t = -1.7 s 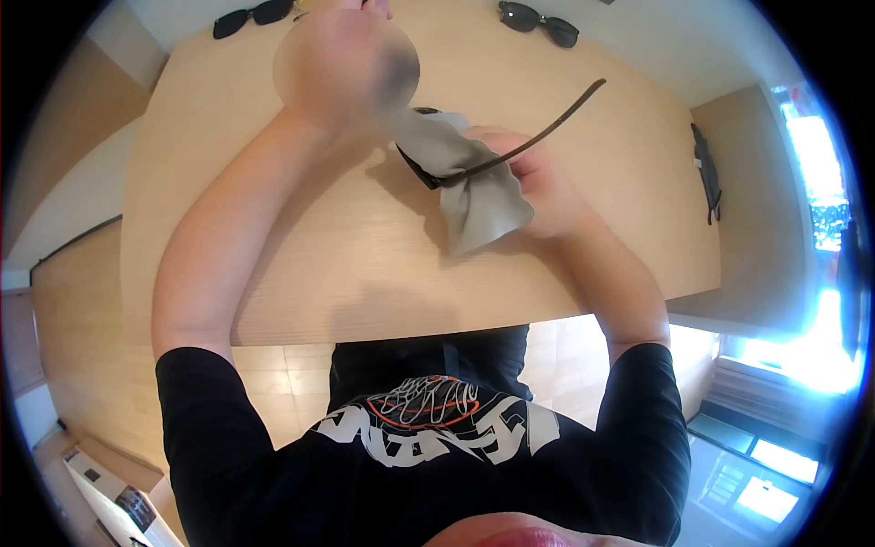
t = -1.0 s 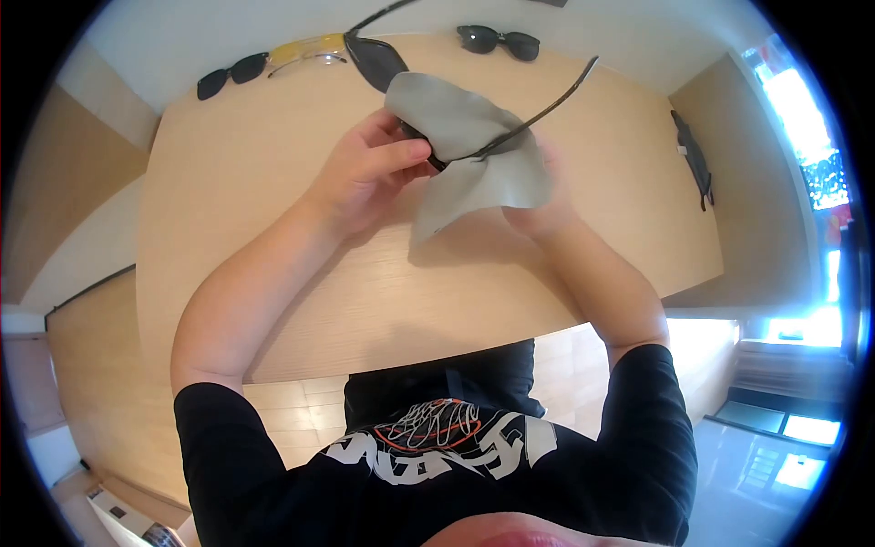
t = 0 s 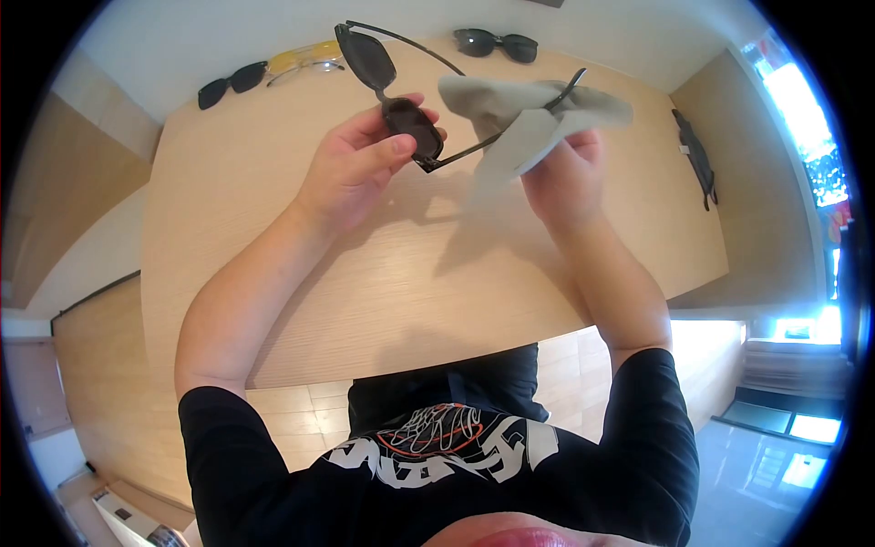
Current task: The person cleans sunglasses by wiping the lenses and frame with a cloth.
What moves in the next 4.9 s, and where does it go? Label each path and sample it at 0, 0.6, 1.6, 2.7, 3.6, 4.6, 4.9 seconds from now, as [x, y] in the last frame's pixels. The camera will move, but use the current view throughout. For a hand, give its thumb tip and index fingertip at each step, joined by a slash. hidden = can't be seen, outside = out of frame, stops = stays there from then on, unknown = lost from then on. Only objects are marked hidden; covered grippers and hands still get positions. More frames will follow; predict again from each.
black square-frame sunglasses: [386, 98] [385, 103] [445, 136] [434, 123] [434, 206] [435, 195] [429, 206]
gray cleaning cloth: [530, 120] [493, 159] [512, 169] [517, 189] [484, 248] [521, 166] [484, 182]
left hand: [405, 135]/[422, 102] [410, 138]/[426, 104] [440, 203]/[455, 143] [428, 181]/[439, 128] [443, 184]/[454, 167] [443, 177]/[460, 167] [443, 174]/[453, 153]
right hand: [537, 125]/[529, 112] [481, 141]/[464, 117] [499, 166]/[474, 148] [521, 119]/[495, 145] [466, 200]/[456, 213] [533, 127]/[537, 108] [483, 153]/[480, 129]

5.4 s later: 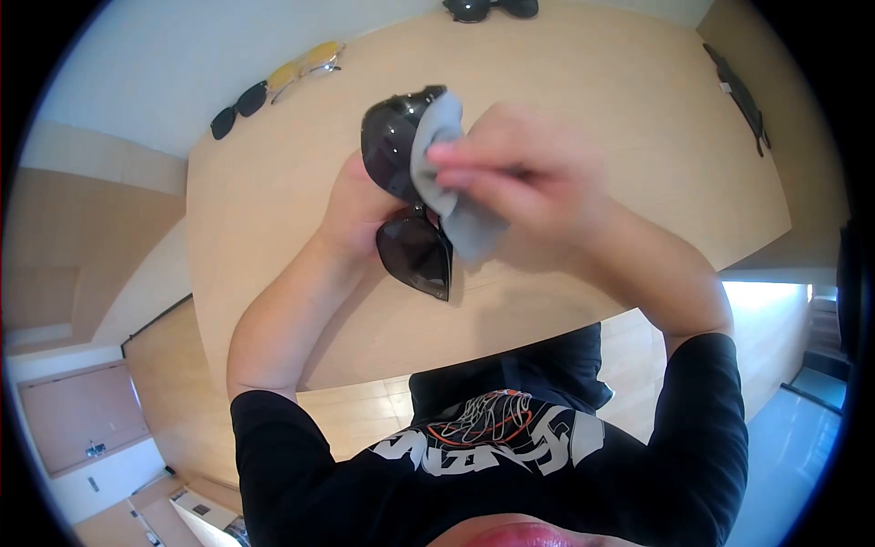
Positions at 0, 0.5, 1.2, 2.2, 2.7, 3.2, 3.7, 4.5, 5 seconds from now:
black square-frame sunglasses: [414, 202] [416, 199] [382, 161] [350, 122] [350, 106] [388, 114] [370, 46] [376, 28] [375, 26]
gray cleaning cloth: [451, 178] [453, 173] [450, 239] [426, 245] [463, 219] [452, 181] stops
left hand: [430, 174]/[442, 141] [429, 168]/[444, 137] [388, 144]/[407, 132] [321, 103]/[350, 95] [325, 112]/[335, 89] [363, 110]/[361, 99] [356, 99]/[347, 80] [380, 124]/[364, 91] [390, 129]/[371, 91]
right hand: [456, 183]/[438, 165] [457, 171]/[439, 156] [436, 230]/[423, 223] [425, 231]/[424, 219] [451, 207]/[468, 202] [402, 197]/[409, 118] [407, 70]/[396, 19] [407, 25]/[384, 13] [494, 15]/outside

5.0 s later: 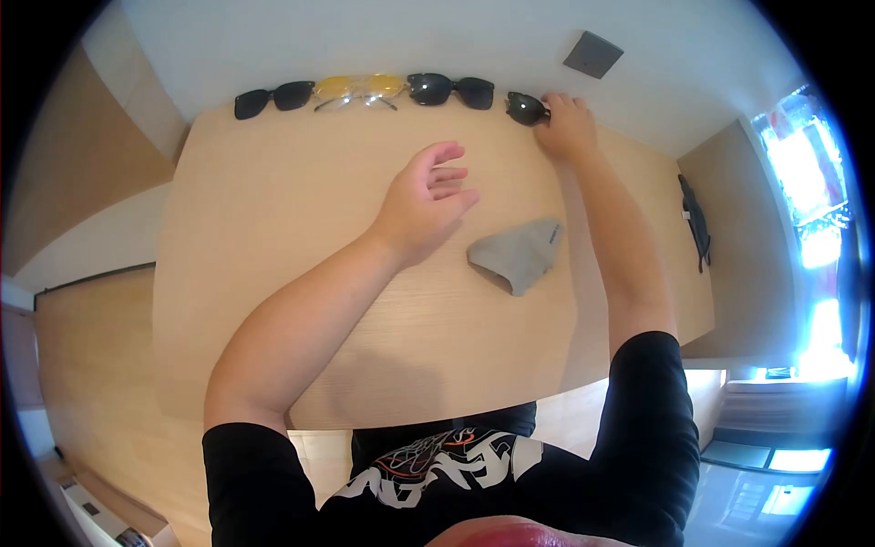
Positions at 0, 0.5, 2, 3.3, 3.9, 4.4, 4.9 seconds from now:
black round-frame sunglasses: [544, 112] [548, 108] [489, 189] [469, 184] [498, 211] stops
left hand: [473, 194]/[458, 152] [475, 196]/[468, 163] [470, 211]/[473, 190] [453, 203]/[456, 186] [463, 271]/[480, 206] [469, 252]/[468, 198] unknown
right hand: [546, 121]/[548, 103] [542, 127]/[548, 121] [517, 214]/[509, 178] [521, 212]/[535, 204] [498, 230]/[507, 212] [504, 224]/[503, 210] unknown

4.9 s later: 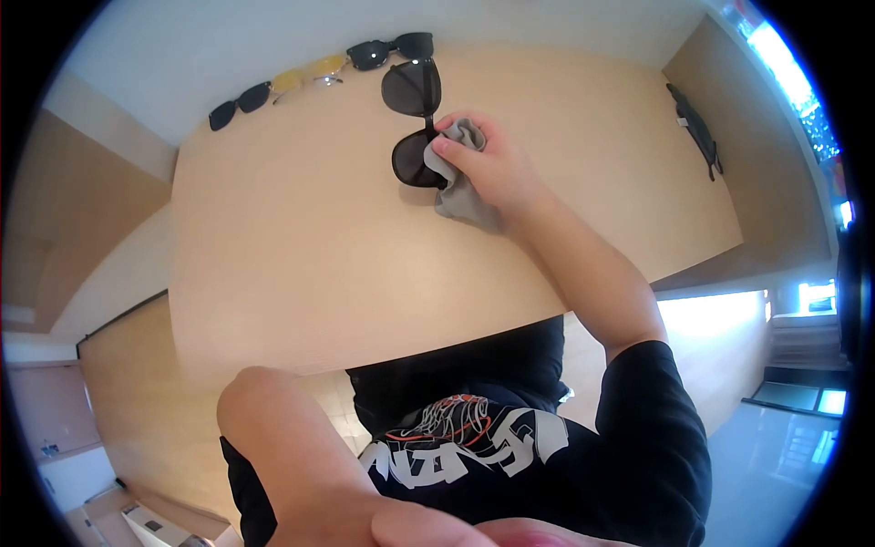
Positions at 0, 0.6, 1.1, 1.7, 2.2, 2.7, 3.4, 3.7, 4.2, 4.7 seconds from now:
gray cleaning cloth: [456, 177] [456, 180] [453, 182] [457, 180] [466, 173] [463, 178] [469, 159] [463, 174] [455, 185] [450, 194]

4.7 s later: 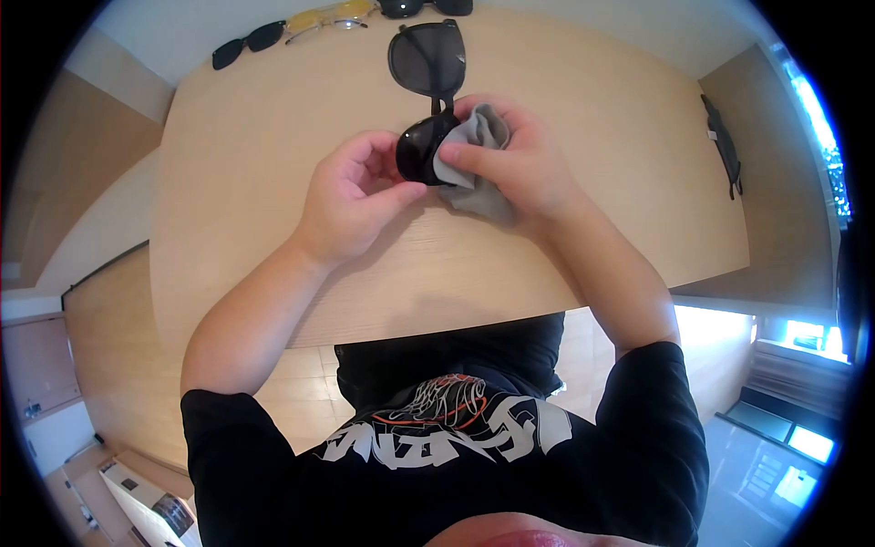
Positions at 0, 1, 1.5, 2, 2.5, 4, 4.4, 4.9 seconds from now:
black round-frame sunglasses: [437, 105] [456, 98] [439, 161] [460, 150] [454, 131] [446, 130] [448, 136] [452, 139]
gray cleaning cloth: [474, 164] [480, 169] [469, 210] [483, 207] [481, 197] [457, 200] stops
left hand: [419, 190]/[415, 151] [408, 177]/[406, 140] [352, 136]/[339, 93] [393, 173]/[354, 100] [422, 226]/[410, 125] [427, 239]/[411, 142] [426, 238]/[415, 147] [426, 237]/[423, 153]
right hand: [449, 146]/[451, 121] [466, 130]/[457, 115] [448, 207]/[437, 179] [466, 200]/[455, 168] [466, 171]/[454, 142] [433, 196]/[445, 164] [432, 186]/[440, 167] [424, 191]/[442, 167]

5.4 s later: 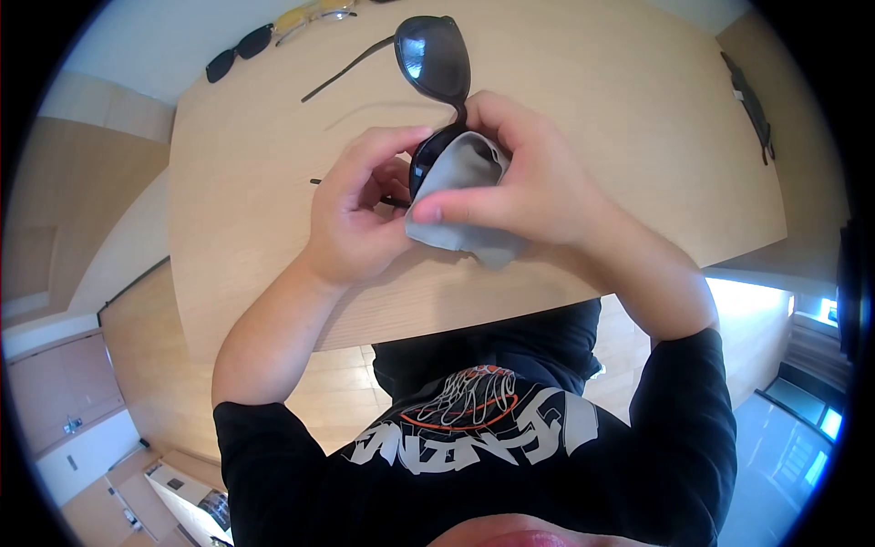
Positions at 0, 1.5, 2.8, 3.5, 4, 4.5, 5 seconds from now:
black round-frame sunglasses: [455, 115] [453, 116] [457, 134] [470, 140] [474, 151] [500, 179] [491, 176]
gray cleaning cloth: [461, 196] [461, 197] [498, 155] [511, 130] [513, 131] [533, 122] [505, 132]
left hand: [443, 220]/[424, 131] [441, 226]/[422, 134] [428, 283]/[403, 143] [427, 290]/[407, 156] [428, 290]/[415, 167] [443, 289]/[442, 190] [439, 285]/[448, 194]
right hand: [437, 166]/[448, 149] [430, 179]/[445, 154] [466, 115]/[472, 124] [481, 105]/[495, 46] [497, 81]/[504, 45] [518, 63]/[524, 71] [485, 93]/[515, 66]

